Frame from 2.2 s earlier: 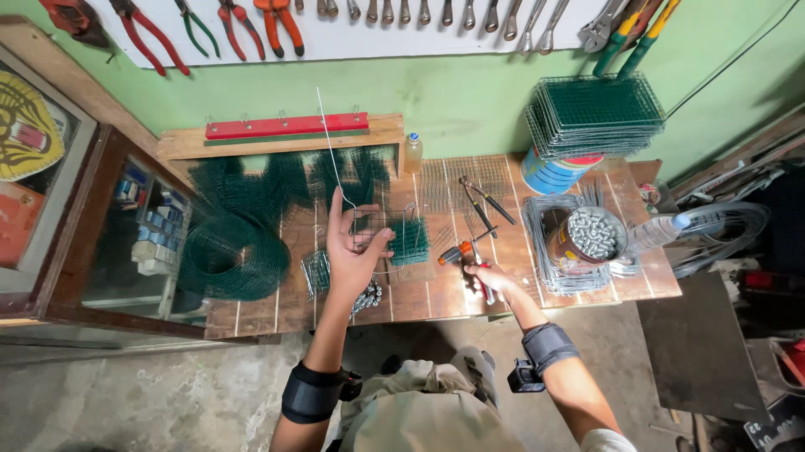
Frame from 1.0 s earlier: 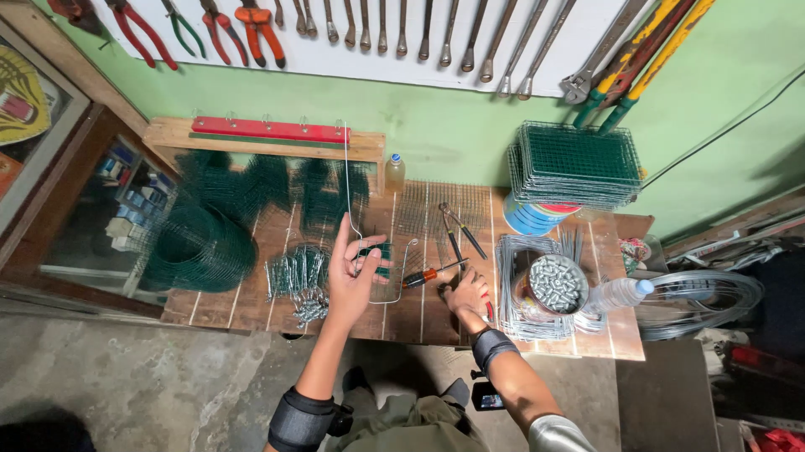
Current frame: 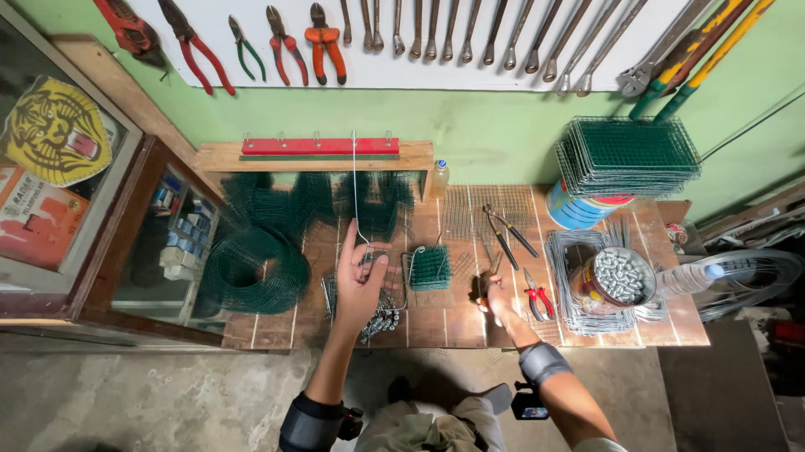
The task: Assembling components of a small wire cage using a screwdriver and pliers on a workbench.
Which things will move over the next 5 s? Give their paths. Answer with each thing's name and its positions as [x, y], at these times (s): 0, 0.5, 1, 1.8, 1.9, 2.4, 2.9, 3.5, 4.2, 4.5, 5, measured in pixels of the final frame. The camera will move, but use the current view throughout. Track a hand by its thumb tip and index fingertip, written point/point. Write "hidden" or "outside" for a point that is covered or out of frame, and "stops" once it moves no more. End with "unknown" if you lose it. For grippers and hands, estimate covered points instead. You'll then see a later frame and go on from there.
bent wire frame with mesh piece: [381, 271] [371, 267] [390, 272] [393, 275] [394, 276] [386, 276] [384, 286] [364, 274] [365, 274] [364, 274] [353, 273]
orange and black screwdriver: [488, 281] [479, 254] [464, 243] [459, 252] [455, 253] [442, 253] [434, 262] [414, 270] [417, 276] [421, 274] [427, 269]
left hand: [382, 258]/[354, 220] [373, 255]/[346, 214] [389, 263]/[363, 219] [391, 264]/[368, 221] [389, 265]/[367, 222] [384, 267]/[361, 222] [383, 277]/[362, 229] [364, 252]/[359, 230] [364, 253]/[364, 233] [365, 252]/[367, 233] [361, 252]/[359, 231]
right hand: [490, 281]/[492, 277] [496, 266]/[490, 242] [482, 259]/[478, 231] [475, 268]/[468, 239] [474, 266]/[465, 238] [463, 268]/[455, 240] [459, 266]/[450, 241] [443, 267]/[425, 245] [437, 280]/[420, 248] [442, 270]/[421, 250] [447, 268]/[426, 247]

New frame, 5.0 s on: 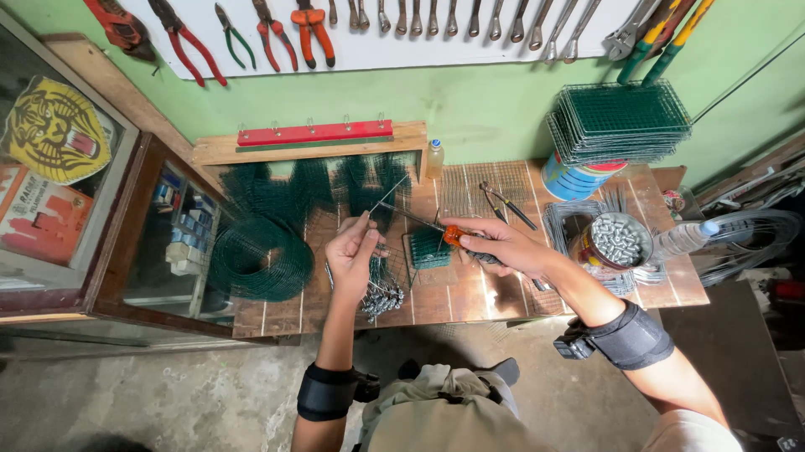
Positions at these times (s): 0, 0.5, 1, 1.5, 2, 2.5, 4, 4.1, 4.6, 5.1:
orange and black screwdriver: [452, 235] [451, 237] [445, 240] [443, 230] [444, 235] [461, 227] [436, 211] [436, 212] [446, 208] [434, 214]
left hand: [375, 233]/[371, 211] [378, 236]/[376, 215] [377, 241]/[375, 220] [372, 239]/[372, 220] [368, 231]/[371, 214] [379, 239]/[389, 228] [390, 256]/[399, 246] [389, 254]/[400, 245] [370, 240]/[379, 219] [402, 231]/[404, 223]
right hand: [463, 242]/[441, 223] [458, 246]/[439, 226] [455, 257]/[436, 233] [470, 245]/[429, 230] [470, 253]/[431, 233] [451, 249]/[456, 240] [414, 243]/[426, 227] [415, 243]/[427, 226] [424, 235]/[434, 219] [413, 232]/[423, 225]

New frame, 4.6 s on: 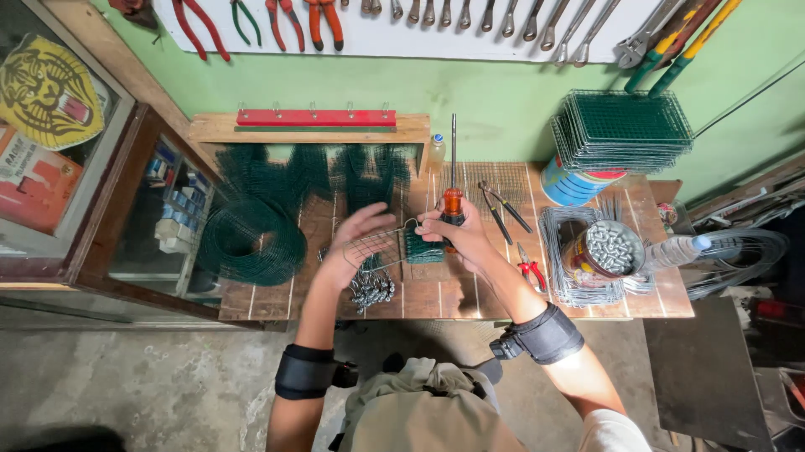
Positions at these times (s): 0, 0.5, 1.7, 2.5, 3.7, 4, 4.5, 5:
bent wire frame with mesh piece: [375, 246] [363, 244] [352, 206] [340, 220] [359, 239] [368, 244] [355, 242] [354, 238]
orange and black screwdriver: [452, 198] [439, 204] [462, 226] [464, 226] [454, 241] [457, 232] [441, 238] [431, 249]
left hand: [373, 226]/[382, 205] [405, 220]/[407, 212] [389, 215]/[376, 217] [395, 214]/[394, 207] [398, 204]/[400, 197] [402, 205]/[401, 199] [385, 196]/[385, 190] [387, 189]/[386, 184]
right hand: [427, 224]/[438, 209] [417, 221]/[428, 214] [457, 242]/[459, 226] [455, 235]/[453, 229] [452, 255]/[435, 213] [454, 248]/[439, 212] [430, 243]/[418, 211] [439, 237]/[416, 220]

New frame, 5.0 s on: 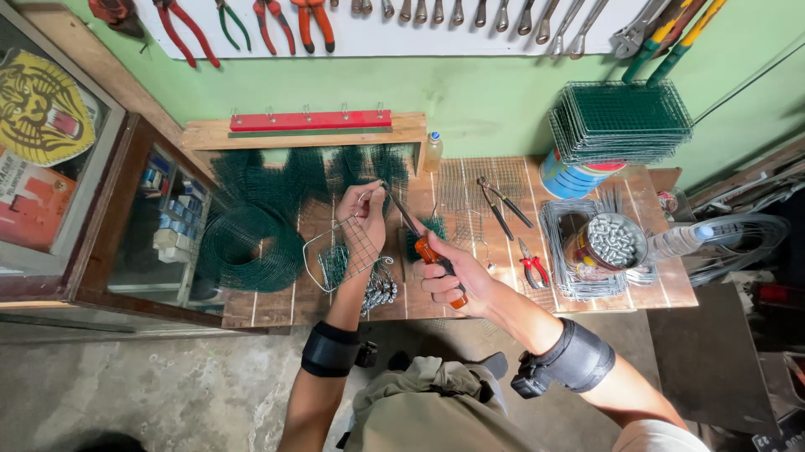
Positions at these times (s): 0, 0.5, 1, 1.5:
right hand: [434, 236]/[411, 220] [449, 235]/[422, 218] stops

